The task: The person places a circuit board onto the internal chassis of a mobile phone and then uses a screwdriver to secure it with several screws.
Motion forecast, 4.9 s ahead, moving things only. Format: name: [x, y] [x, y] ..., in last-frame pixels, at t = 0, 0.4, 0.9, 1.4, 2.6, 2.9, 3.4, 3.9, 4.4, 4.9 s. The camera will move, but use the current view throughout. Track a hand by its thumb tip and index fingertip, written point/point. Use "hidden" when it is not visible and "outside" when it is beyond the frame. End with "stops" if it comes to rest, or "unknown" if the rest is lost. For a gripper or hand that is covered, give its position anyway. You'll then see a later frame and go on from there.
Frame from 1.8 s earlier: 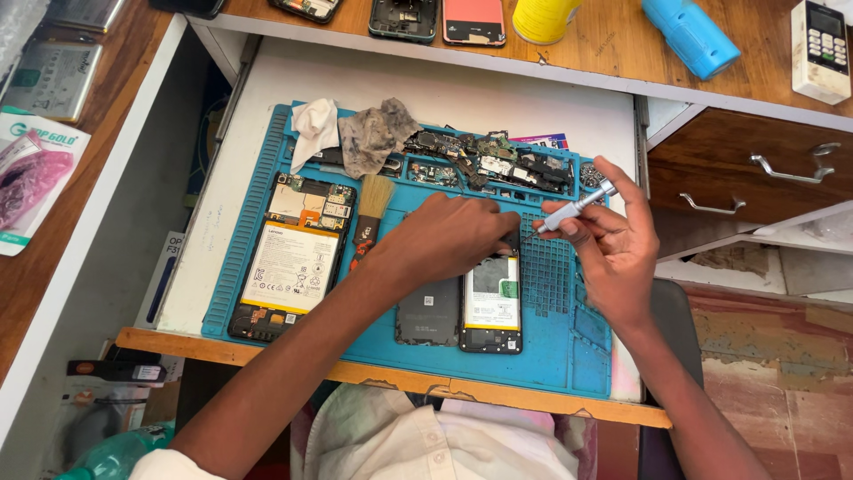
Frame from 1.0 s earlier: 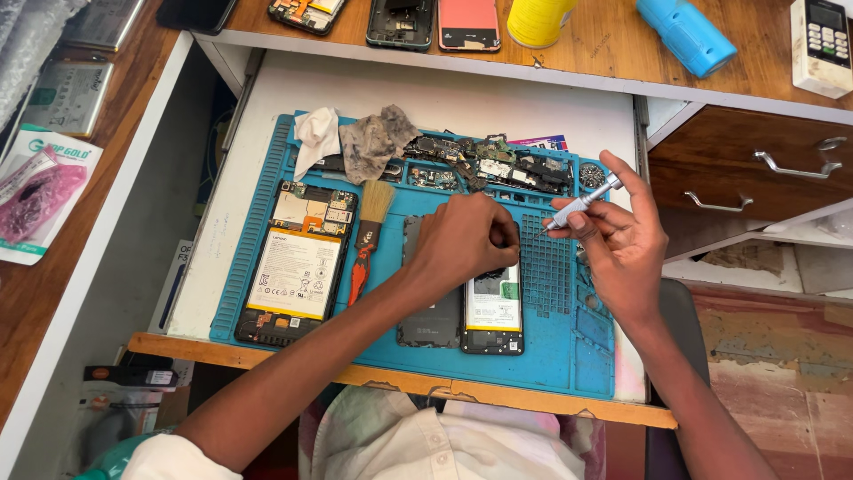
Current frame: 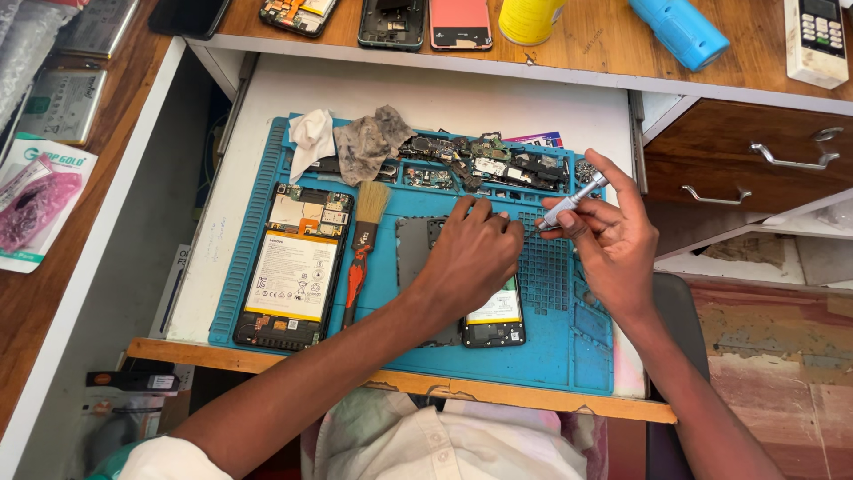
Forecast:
light blue precision screwdriver: [570, 201] [573, 202] [574, 203] [568, 206] [573, 205] [571, 205] [569, 206] [565, 207] [567, 203] [536, 188]
opened black phone with white battery and black top board: [492, 280] [491, 281] [491, 282] [486, 286] [490, 289] [488, 288] [490, 286] [490, 284] [494, 285] [494, 298]
left hand: [503, 252]/[499, 241] [494, 254]/[494, 239] [494, 248]/[513, 245] [502, 243]/[512, 239] [505, 253]/[507, 242] [505, 248]/[499, 244] [494, 248]/[501, 235] [488, 249]/[505, 237] [478, 234]/[498, 209] [479, 227]/[509, 205]
right hand: [562, 210]/[590, 153] [565, 211]/[592, 152] [564, 214]/[593, 153] [564, 213]/[591, 152] [565, 215]/[590, 154] [564, 215]/[588, 155] [562, 217]/[583, 156] [558, 217]/[578, 157] [559, 211]/[584, 153] [532, 199]/[547, 136]

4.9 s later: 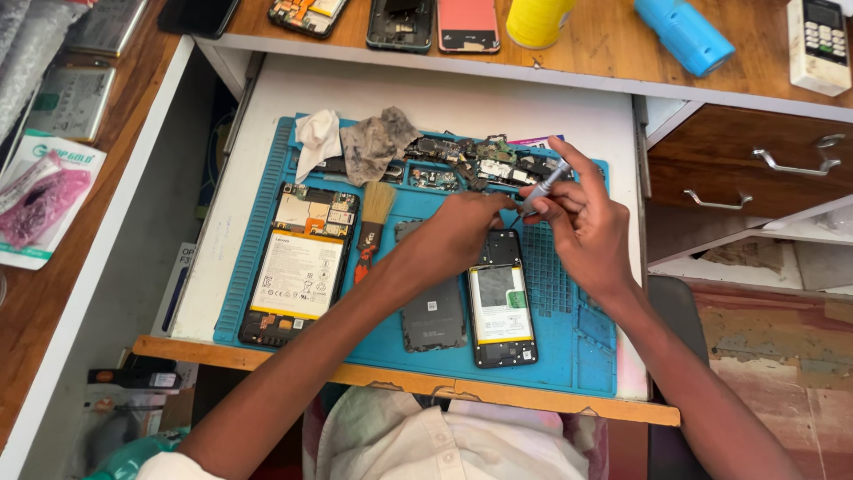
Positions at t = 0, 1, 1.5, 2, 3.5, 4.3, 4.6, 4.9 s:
light blue precision screwdriver: [544, 188] [552, 198] [572, 192] [578, 190] [533, 222] stops
left hand: [486, 226]/[515, 205] [508, 289]/[498, 231] [523, 288]/[517, 239] [527, 293]/[543, 239] [454, 254]/[452, 221] [440, 273]/[455, 233] stops
right hand: [539, 198]/[556, 136] [550, 206]/[567, 151] [568, 198]/[598, 141] [571, 195]/[605, 146] [553, 216]/[527, 186] [563, 215]/[537, 180] [549, 223]/[530, 188] [547, 225]/[528, 195]

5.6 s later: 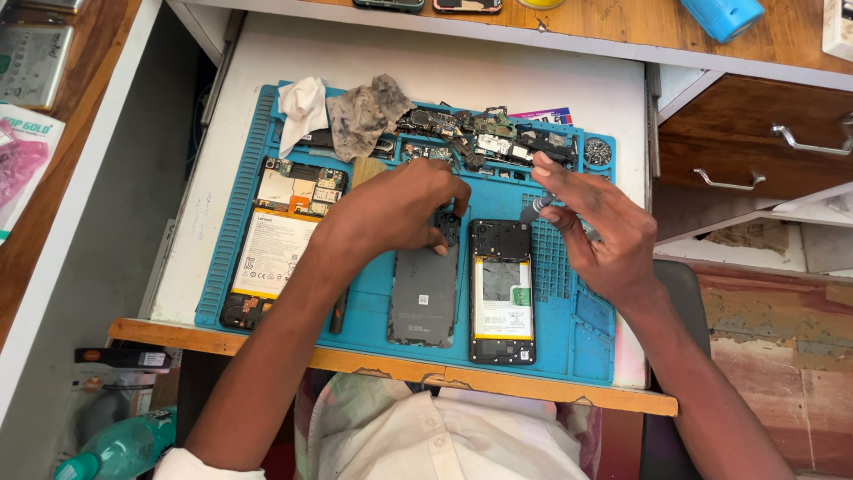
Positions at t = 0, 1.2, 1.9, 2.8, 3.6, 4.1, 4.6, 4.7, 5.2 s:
light blue precision screwdriver: [541, 204] [540, 204] [545, 199] [513, 189] [496, 190] [502, 192] [506, 198] stops
left hand: [439, 252]/[457, 213] [445, 261]/[441, 213] [488, 214]/[499, 201] [432, 262]/[420, 252] [438, 260]/[425, 252] [436, 255]/[420, 246] [433, 255]/[414, 251] stops
right hand: [550, 203]/[541, 169] [556, 208]/[543, 166] [541, 210]/[553, 158] [516, 197]/[527, 141] [509, 193]/[492, 158] [508, 202]/[500, 156] [534, 193]/[511, 149] [517, 199]/[508, 154] [529, 202]/[512, 157]

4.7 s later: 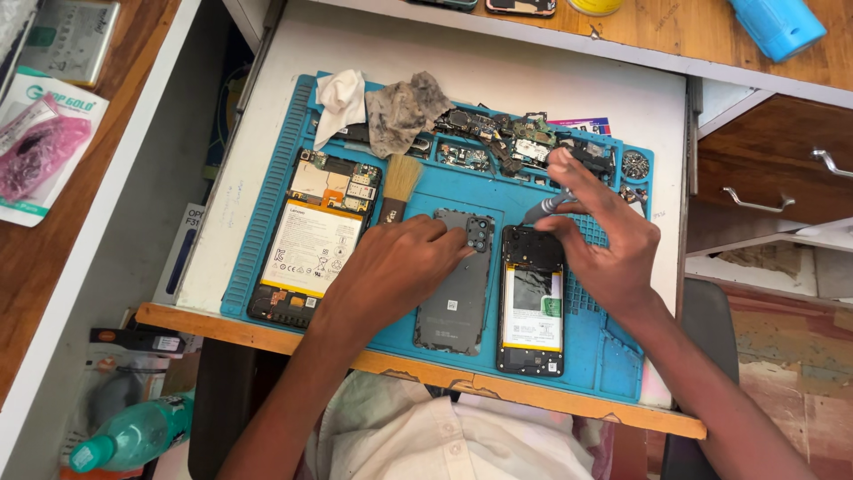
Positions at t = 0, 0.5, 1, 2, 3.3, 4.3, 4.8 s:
light blue precision screwdriver: [546, 208] [551, 208] [552, 210] [567, 240] [529, 217] [532, 224] [563, 225]
left hand: [467, 259]/[447, 253] [465, 260]/[445, 254] [472, 274]/[451, 267] [492, 272]/[483, 264] [465, 251]/[441, 254] [469, 259]/[450, 260] [498, 283]/[481, 248]
right hand: [557, 209]/[557, 164] [568, 213]/[560, 167] [572, 207]/[561, 166] [551, 253]/[597, 196] [559, 224]/[527, 185] [565, 217]/[539, 188] [553, 246]/[595, 173]

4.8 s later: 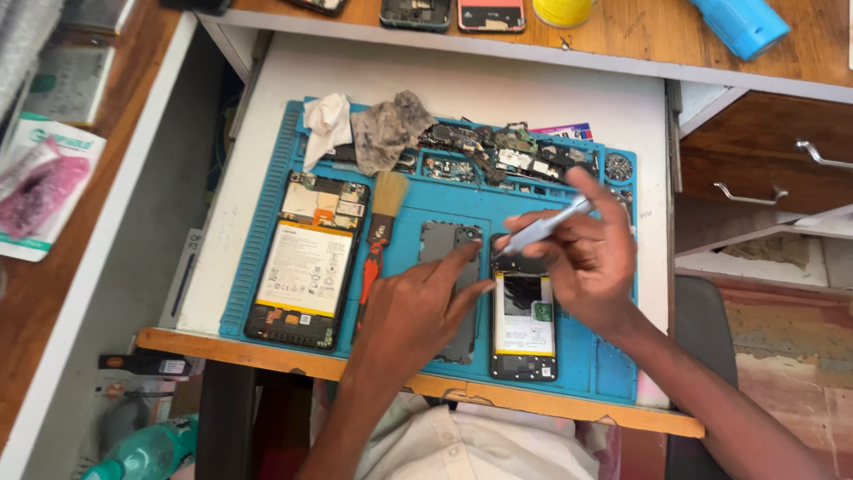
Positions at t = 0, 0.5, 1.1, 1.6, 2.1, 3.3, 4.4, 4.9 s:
light blue precision screwdriver: [544, 228] [524, 226] [518, 237] [521, 239] [522, 231] [506, 247] [515, 250] [518, 244]
left hand: [485, 288]/[468, 255] [456, 270]/[441, 285] [474, 286]/[435, 287] [455, 326]/[441, 235] [464, 319]/[451, 241] [427, 248]/[427, 235] [409, 244]/[418, 225] [406, 244]/[417, 227]
right hand: [536, 250]/[571, 177] [527, 240]/[528, 177] [505, 260]/[511, 210] [515, 252]/[517, 205] [509, 253]/[518, 196] [539, 250]/[500, 237] [531, 243]/[509, 226] [541, 240]/[513, 217]

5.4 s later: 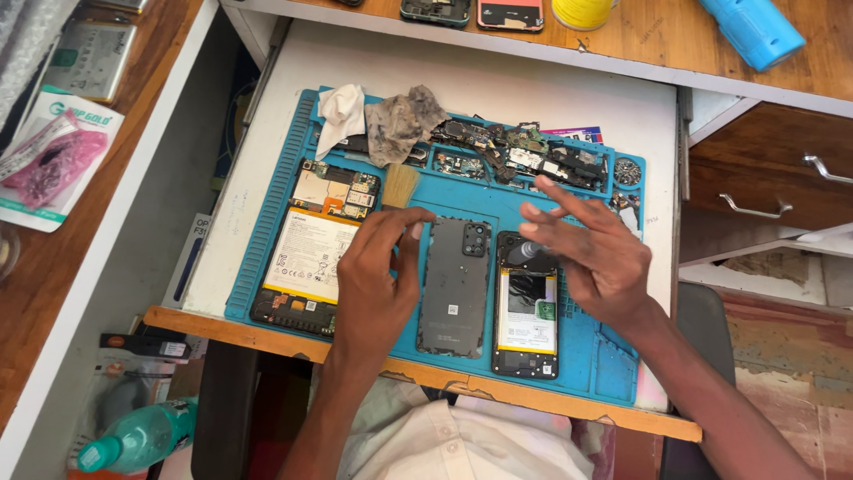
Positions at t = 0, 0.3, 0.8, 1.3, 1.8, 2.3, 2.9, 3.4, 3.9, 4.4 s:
left hand: [415, 231]/[427, 218] [426, 236]/[427, 226] [438, 239]/[430, 233] [441, 241]/[431, 234] [442, 242]/[434, 234] [444, 244]/[434, 237] [447, 251]/[440, 242] [452, 256]/[445, 244] [468, 272]/[465, 255] [474, 292]/[496, 242]
right hand: [558, 238]/[525, 224] [562, 236]/[526, 218] [549, 238]/[525, 220] [555, 235]/[528, 217] [557, 228]/[528, 221] [548, 237]/[529, 215] [552, 234]/[526, 210] [554, 229]/[524, 216] [536, 242]/[524, 213] [562, 226]/[521, 196]

